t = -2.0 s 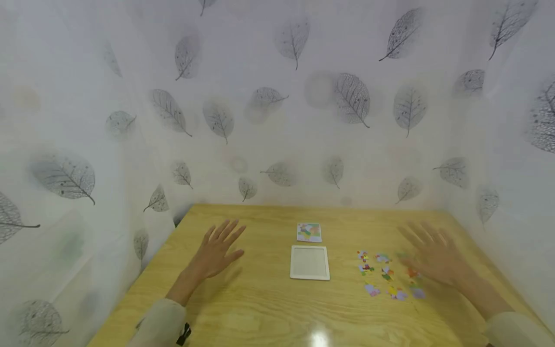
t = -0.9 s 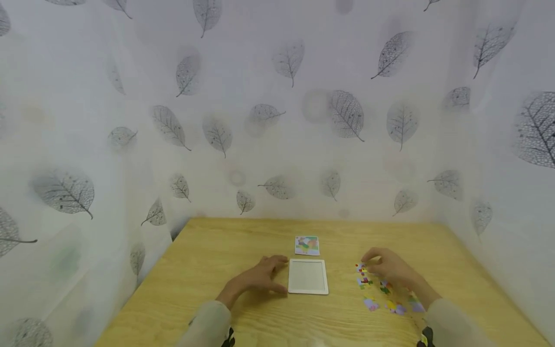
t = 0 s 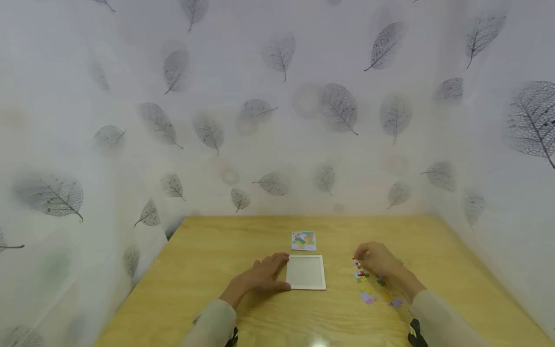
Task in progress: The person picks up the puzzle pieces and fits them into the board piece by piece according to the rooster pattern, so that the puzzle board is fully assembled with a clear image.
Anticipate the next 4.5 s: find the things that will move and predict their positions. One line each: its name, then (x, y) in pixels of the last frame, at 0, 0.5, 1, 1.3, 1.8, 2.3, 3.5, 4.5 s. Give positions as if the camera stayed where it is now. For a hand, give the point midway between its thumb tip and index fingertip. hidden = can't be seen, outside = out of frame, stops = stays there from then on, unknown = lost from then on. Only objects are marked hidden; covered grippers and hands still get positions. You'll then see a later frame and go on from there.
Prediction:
lavender puzzle piece with red rooster head: (357, 263) (340, 256) (315, 263) (304, 264) (296, 263) stops
right hand: (359, 264) (342, 258) (316, 263) (304, 267) (298, 266) (297, 265) (356, 254) (378, 266)

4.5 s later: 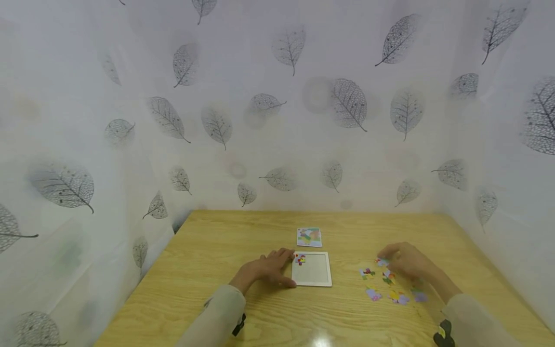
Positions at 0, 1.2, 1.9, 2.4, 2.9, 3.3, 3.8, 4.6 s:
lavender and teal puzzle piece: (382, 262) (345, 255) (323, 256) (313, 258) stops
right hand: (384, 264) (344, 256) (324, 257) (314, 259) (311, 260) (312, 261) (322, 252) (364, 247)

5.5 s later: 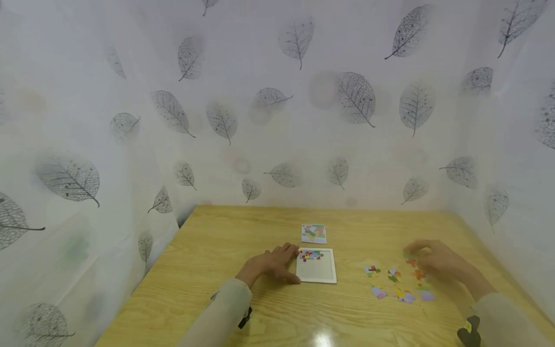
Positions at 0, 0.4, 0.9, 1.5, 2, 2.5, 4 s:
green and red-orange corner puzzle piece: (410, 259) (411, 260) (393, 256) (361, 254) (338, 255) (328, 257) (325, 256)
right hand: (411, 258) (411, 259) (388, 252) (360, 253) (337, 255) (329, 258) (326, 258)

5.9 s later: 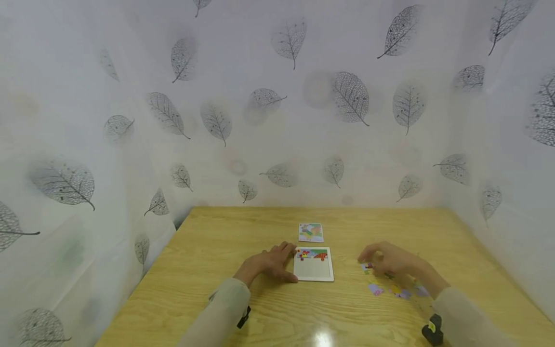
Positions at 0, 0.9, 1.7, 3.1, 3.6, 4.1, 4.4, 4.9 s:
lavender, maroon and green puzzle piece: (367, 267) (358, 266) (330, 259) (303, 263) stops
right hand: (366, 269) (358, 267) (331, 260) (302, 264) (302, 264) (303, 264) (303, 263) (323, 250)

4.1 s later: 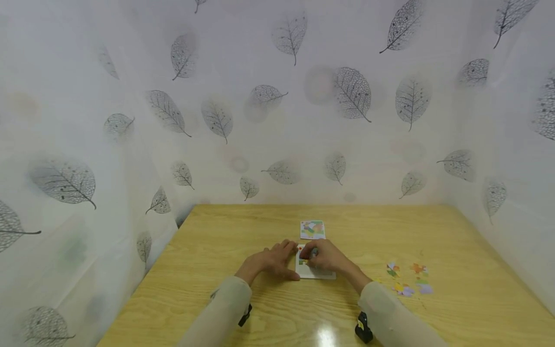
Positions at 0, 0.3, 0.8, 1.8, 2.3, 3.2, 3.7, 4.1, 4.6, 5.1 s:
dark green multicolored puzzle piece: (393, 269) (393, 269) (393, 269) (393, 269) (393, 269) (379, 263) (352, 259) (335, 261) (320, 262) (316, 261)
right hand: (305, 262) (305, 261) (325, 248) (371, 255) (390, 269) (378, 265) (354, 260) (337, 260) (321, 262) (316, 262)

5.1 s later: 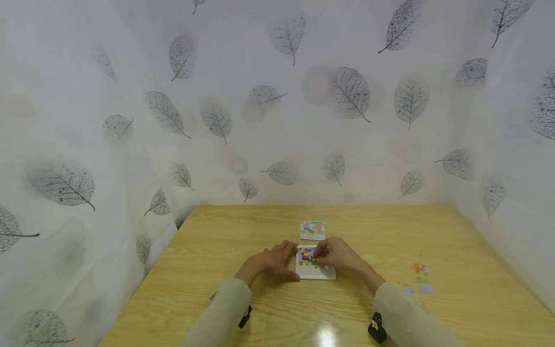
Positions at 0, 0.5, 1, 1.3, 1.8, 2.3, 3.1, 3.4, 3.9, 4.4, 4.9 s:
orange puzzle piece: (420, 268) (420, 268) (420, 268) (420, 268) (420, 268) (419, 268) (418, 267) (417, 265) (415, 265) (402, 260) (379, 255)
right hand: (316, 263) (316, 263) (316, 263) (315, 262) (336, 249) (377, 248) (417, 265) (415, 266) (415, 267) (401, 262) (379, 257)

